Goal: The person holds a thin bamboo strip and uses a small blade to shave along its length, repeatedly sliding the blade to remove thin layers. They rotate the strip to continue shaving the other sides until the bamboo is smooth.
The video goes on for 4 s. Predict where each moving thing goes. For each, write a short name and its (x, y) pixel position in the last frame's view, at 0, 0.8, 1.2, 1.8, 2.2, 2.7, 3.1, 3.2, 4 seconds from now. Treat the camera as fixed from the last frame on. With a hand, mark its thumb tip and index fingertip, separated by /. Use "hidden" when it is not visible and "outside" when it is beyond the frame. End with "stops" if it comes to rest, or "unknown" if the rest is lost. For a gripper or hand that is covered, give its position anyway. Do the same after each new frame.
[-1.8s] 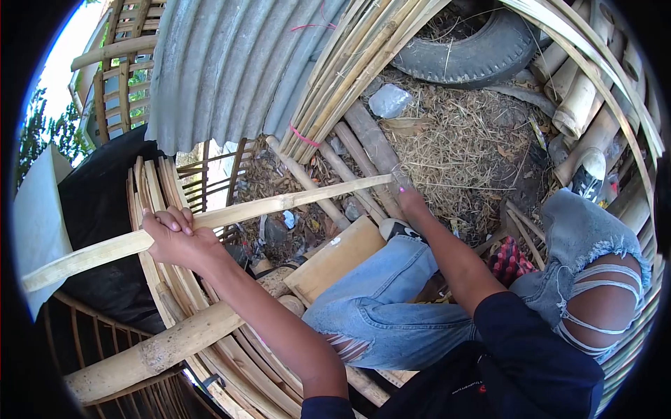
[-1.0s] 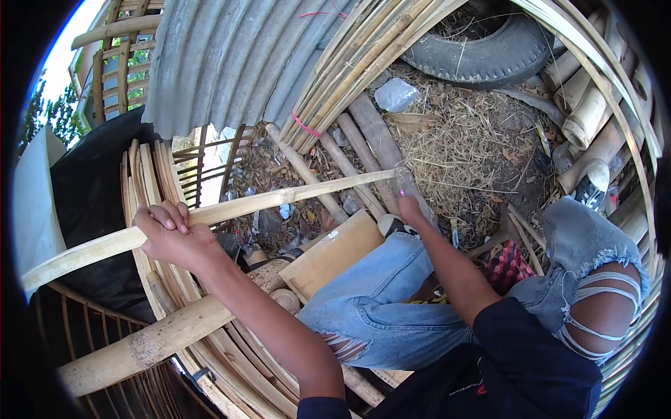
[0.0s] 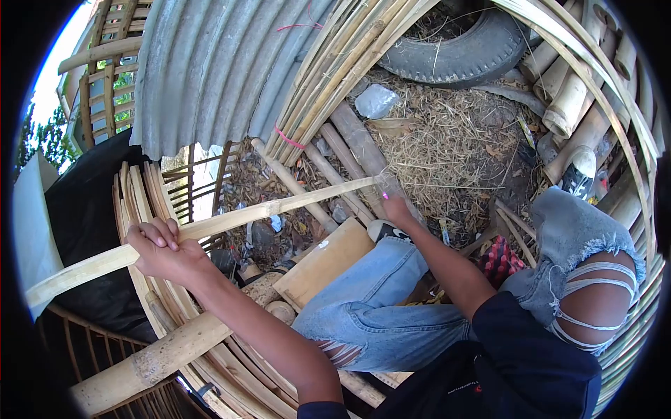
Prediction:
small knife with pink handle: (382, 189) (371, 182) (380, 190) (386, 184) (390, 186) (395, 192) (391, 192) (384, 194) (397, 194)
left hand: (131, 223)/(147, 233) (132, 223)/(147, 234) (131, 218)/(146, 229) (133, 221)/(148, 232) (132, 219)/(148, 232) (135, 224)/(155, 247) (130, 217)/(147, 226) (133, 218)/(147, 228) (128, 222)/(145, 233)
right hand: (385, 201)/(385, 201) (374, 195)/(375, 200) (381, 199)/(381, 204) (386, 197)/(390, 199) (390, 200)/(393, 203) (396, 201)/(395, 207) (393, 205)/(397, 206) (388, 208)/(392, 208) (401, 207)/(403, 211)

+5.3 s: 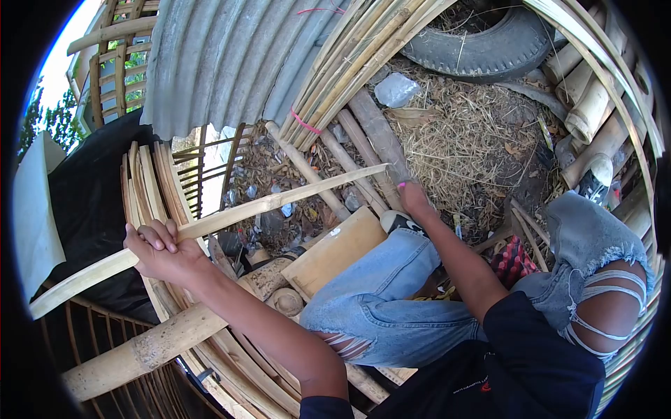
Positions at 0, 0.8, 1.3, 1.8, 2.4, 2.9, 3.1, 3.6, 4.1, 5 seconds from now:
long thin bamboo strip: (213, 223) (210, 229) (216, 215) (214, 216) (213, 208) (212, 209) (212, 207) (216, 211) (215, 210) (218, 203)
small knife with pink handle: (397, 181) (400, 184) (373, 163) (388, 167) (381, 156) (389, 158) (309, 173) (364, 161) (293, 196) (373, 172)
left hand: (128, 225)/(145, 244) (120, 246)/(138, 262) (138, 222)/(152, 232) (138, 220)/(154, 233) (132, 209)/(153, 235) (131, 215)/(152, 235) (129, 211)/(147, 225) (130, 221)/(149, 235) (130, 224)/(148, 235) (125, 210)/(145, 230)
right hand: (399, 186)/(404, 187) (406, 194)/(413, 196) (380, 169)/(386, 183) (390, 172)/(393, 186) (377, 155)/(382, 176) (385, 157)/(390, 171) (314, 178)/(331, 201) (366, 165)/(376, 191) (306, 205)/(318, 213) (377, 175)/(378, 195)

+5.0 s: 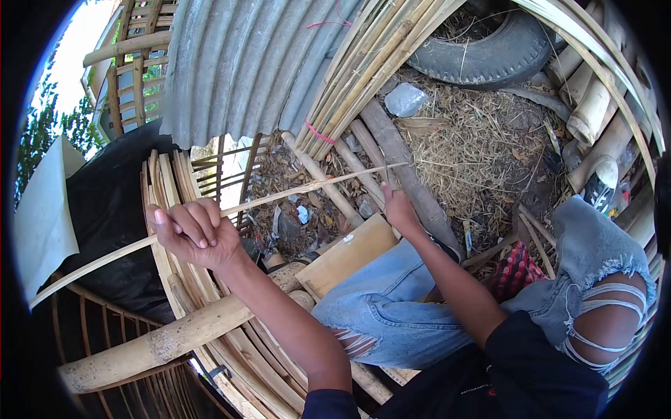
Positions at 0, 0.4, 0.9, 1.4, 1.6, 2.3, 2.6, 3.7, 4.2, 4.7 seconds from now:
long thin bamboo strip: (236, 208) (238, 207) (225, 206) (167, 237) (159, 244) (156, 256) (168, 255) (163, 256) (155, 259) (164, 269)
small knife with pink handle: (382, 180) (320, 183) (363, 168) (387, 184) (389, 193) (239, 242) (349, 197) (322, 202) (318, 206) (317, 206)
left hand: (154, 213)/(172, 230) (156, 209)/(176, 229) (153, 199)/(170, 217) (145, 257)/(167, 222) (149, 256)/(169, 229) (155, 256)/(162, 251) (163, 250)/(181, 255) (177, 273)/(200, 266) (163, 246)/(178, 262) (165, 254)/(181, 267)
right hand: (386, 183)/(388, 203) (329, 190)/(337, 209) (367, 173)/(371, 193) (387, 185)/(396, 205) (390, 195)/(402, 215) (242, 239)/(278, 263) (348, 195)/(370, 216) (333, 202)/(352, 237) (326, 206)/(349, 236) (324, 207)/(346, 237)

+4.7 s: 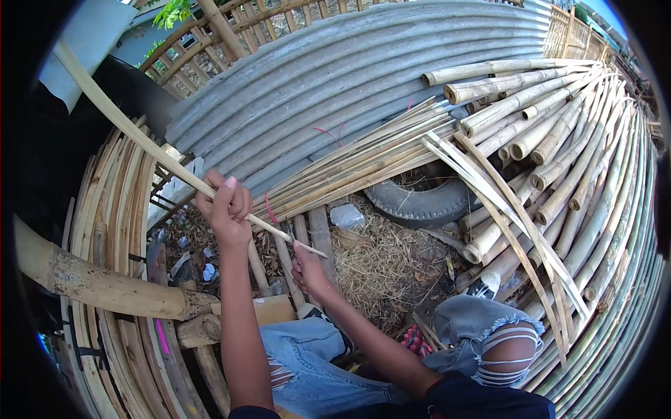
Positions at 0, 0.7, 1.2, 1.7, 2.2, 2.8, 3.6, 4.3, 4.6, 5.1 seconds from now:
long thin bamboo strip: (204, 189) (205, 184) (196, 189) (215, 178) (238, 186) (221, 187) (190, 209) (214, 196) (214, 181) (214, 183)
small knife with pink handle: (294, 240) (290, 235) (298, 245) (286, 231) (293, 225) (305, 242) (284, 247) (284, 241) stops
left hand: (229, 179)/(220, 200) (236, 185)/(226, 202) (231, 192)/(222, 208) (249, 181)/(238, 196) (272, 187)/(268, 196) (243, 171)/(239, 186) (193, 189)/(192, 205) (233, 186)/(228, 200) (242, 177)/(235, 192) unknown
right hand: (298, 243)/(304, 271) (298, 239)/(298, 267) (303, 245)/(307, 269) (292, 239)/(300, 271) (297, 236)/(300, 264) (311, 246)/(308, 273) (287, 249)/(294, 271) stops

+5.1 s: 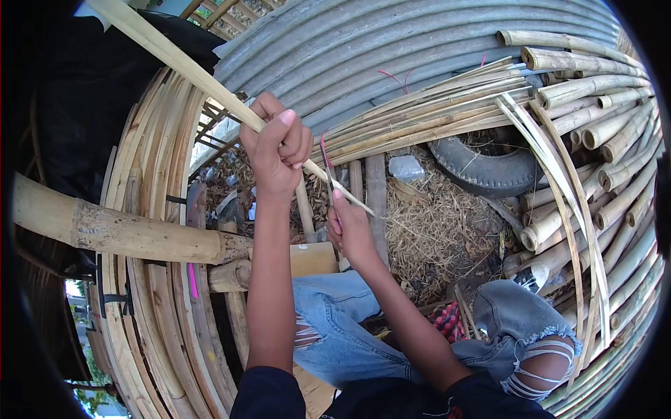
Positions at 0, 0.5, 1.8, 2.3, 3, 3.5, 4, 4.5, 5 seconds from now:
long thin bamboo strip: (250, 120) (250, 122) (224, 141) (244, 136) (242, 161) (227, 172) (247, 161) (249, 159) (235, 167)
small knife with pink handle: (331, 191) (327, 182) (356, 207) (371, 231) (373, 210) (397, 198) (388, 186) (357, 208) (368, 220)
right hand: (341, 191)/(343, 227) (335, 189)/(340, 228) (359, 209)/(357, 236) (368, 225)/(370, 243) (379, 212)/(389, 225) (401, 203)/(407, 219) (389, 189)/(391, 217) (359, 208)/(357, 232) (369, 220)/(366, 240)

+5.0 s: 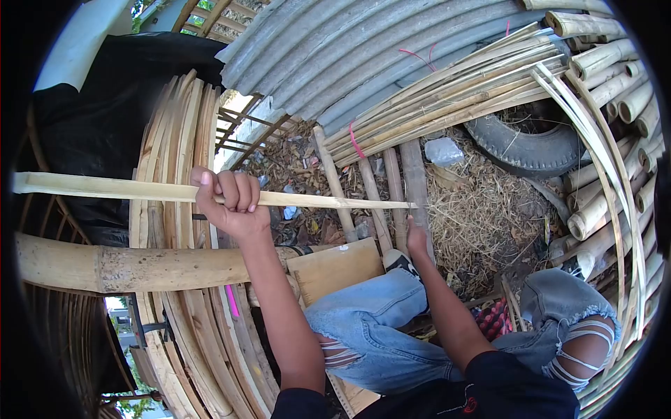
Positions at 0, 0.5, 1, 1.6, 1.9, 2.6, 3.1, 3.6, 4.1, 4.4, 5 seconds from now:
long thin bamboo strip: (252, 197) (259, 183) (260, 184) (268, 180) (267, 177) (262, 181) (266, 178) (263, 180) (267, 183) (279, 181) (286, 168)
small knife with pink handle: (410, 214) (419, 210) (418, 214) (397, 206) (423, 216) (422, 212) (423, 206) (418, 202) (386, 207) (424, 214) (392, 204)
left hand: (203, 172)/(215, 190) (215, 150)/(226, 170) (212, 154)/(223, 176) (210, 143)/(216, 169) (210, 140)/(217, 163) (202, 150)/(215, 174) (208, 140)/(215, 166) (204, 146)/(214, 169) (207, 162)/(212, 181) (217, 160)/(220, 179) (220, 126)/(231, 156)
right hand: (410, 214)/(409, 236) (419, 211)/(420, 232) (417, 216)/(421, 224) (401, 211)/(399, 223) (423, 214)/(422, 229) (419, 210)/(421, 227) (420, 207)/(424, 222) (419, 203)/(421, 213) (392, 209)/(396, 222) (424, 213)/(423, 231) (399, 209)/(397, 229)

